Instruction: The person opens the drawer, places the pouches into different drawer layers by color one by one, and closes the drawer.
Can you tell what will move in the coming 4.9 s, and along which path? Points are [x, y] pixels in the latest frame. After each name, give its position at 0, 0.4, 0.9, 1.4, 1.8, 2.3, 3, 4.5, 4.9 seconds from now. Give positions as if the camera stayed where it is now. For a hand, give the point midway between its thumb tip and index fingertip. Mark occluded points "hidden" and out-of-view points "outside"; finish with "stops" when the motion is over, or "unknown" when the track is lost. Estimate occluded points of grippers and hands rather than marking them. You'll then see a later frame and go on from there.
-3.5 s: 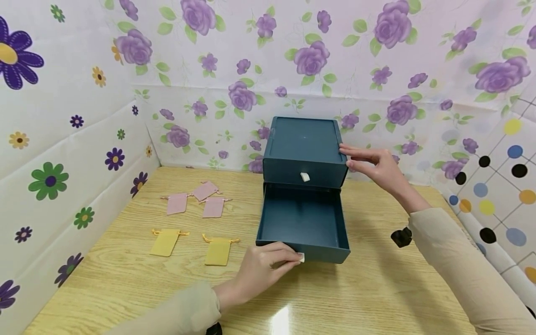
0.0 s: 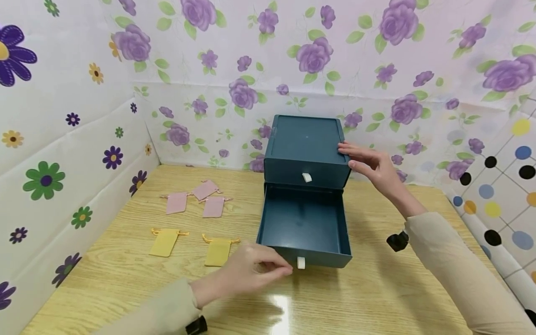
yellow drawstring pouch: [164, 242] [164, 242] [164, 242] [164, 242] [164, 242] [165, 243] [166, 242] [179, 218] [193, 205]
left hand: [287, 267] [242, 241] [195, 223] [173, 230] [166, 237] [166, 240] [167, 240] [174, 211] [186, 197]

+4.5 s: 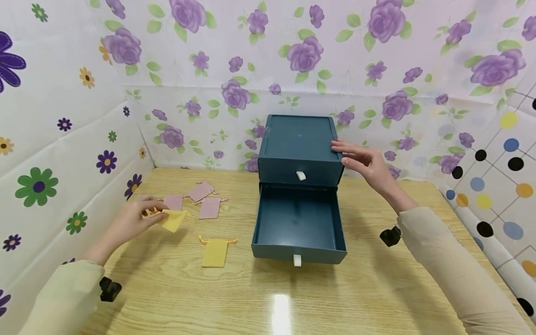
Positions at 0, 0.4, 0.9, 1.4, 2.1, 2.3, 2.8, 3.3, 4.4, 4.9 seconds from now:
yellow drawstring pouch: [173, 220] [187, 206] [217, 193] [248, 195] [281, 208] [291, 206] [305, 211] [311, 207] [320, 210] [316, 210]
left hand: [169, 213] [181, 199] [210, 186] [240, 188] [276, 197] [284, 196] [296, 200] [301, 198] [308, 199] [307, 198]

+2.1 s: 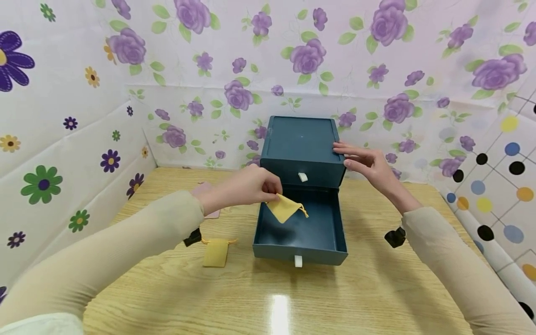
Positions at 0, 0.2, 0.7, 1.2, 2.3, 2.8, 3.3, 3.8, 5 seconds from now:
yellow drawstring pouch: [283, 208] [292, 207] [306, 212] [312, 208] [321, 211] [317, 211] [315, 221] stops
left hand: [277, 197] [285, 196] [298, 201] [303, 199] [310, 200] [309, 199] [306, 202] [284, 191] [223, 220]

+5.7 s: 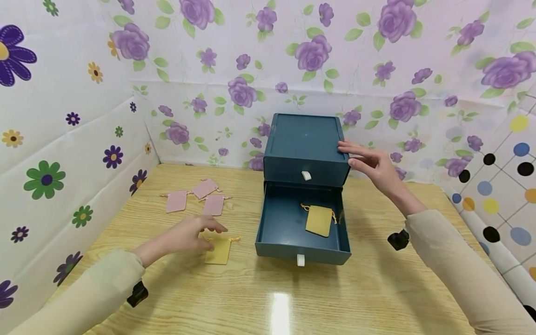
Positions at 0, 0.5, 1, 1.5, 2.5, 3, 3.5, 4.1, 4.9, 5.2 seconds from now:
yellow drawstring pouch: [218, 250] [218, 250] [218, 251] [217, 253] [221, 242] [221, 236] [223, 212] [246, 193] [281, 197] [294, 196]
left hand: [219, 238] [217, 244] [217, 245] [217, 246] [216, 235] [217, 229] [218, 206] [239, 187] [276, 187] [287, 187]

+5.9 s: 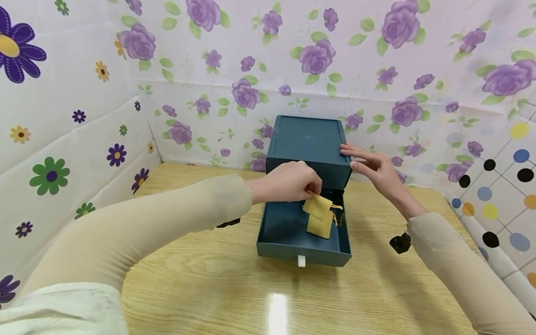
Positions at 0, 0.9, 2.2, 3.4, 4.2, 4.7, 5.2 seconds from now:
yellow drawstring pouch: [317, 207] [319, 219] [315, 224] stops
left hand: [311, 196] [318, 204] [323, 205] [307, 215] [298, 257] [296, 263] [299, 263]

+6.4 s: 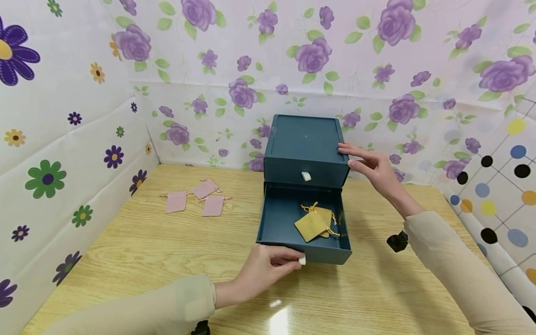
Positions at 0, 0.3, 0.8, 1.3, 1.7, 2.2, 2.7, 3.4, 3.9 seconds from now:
dark teal plastic drawer: [304, 228] [304, 227] [304, 226] [304, 224] [306, 221] [306, 220] [305, 217] [303, 212] [303, 206]
left hand: [299, 259] [300, 258] [299, 255] [300, 252] [301, 246] [301, 244] [300, 241] [299, 232] [298, 224]

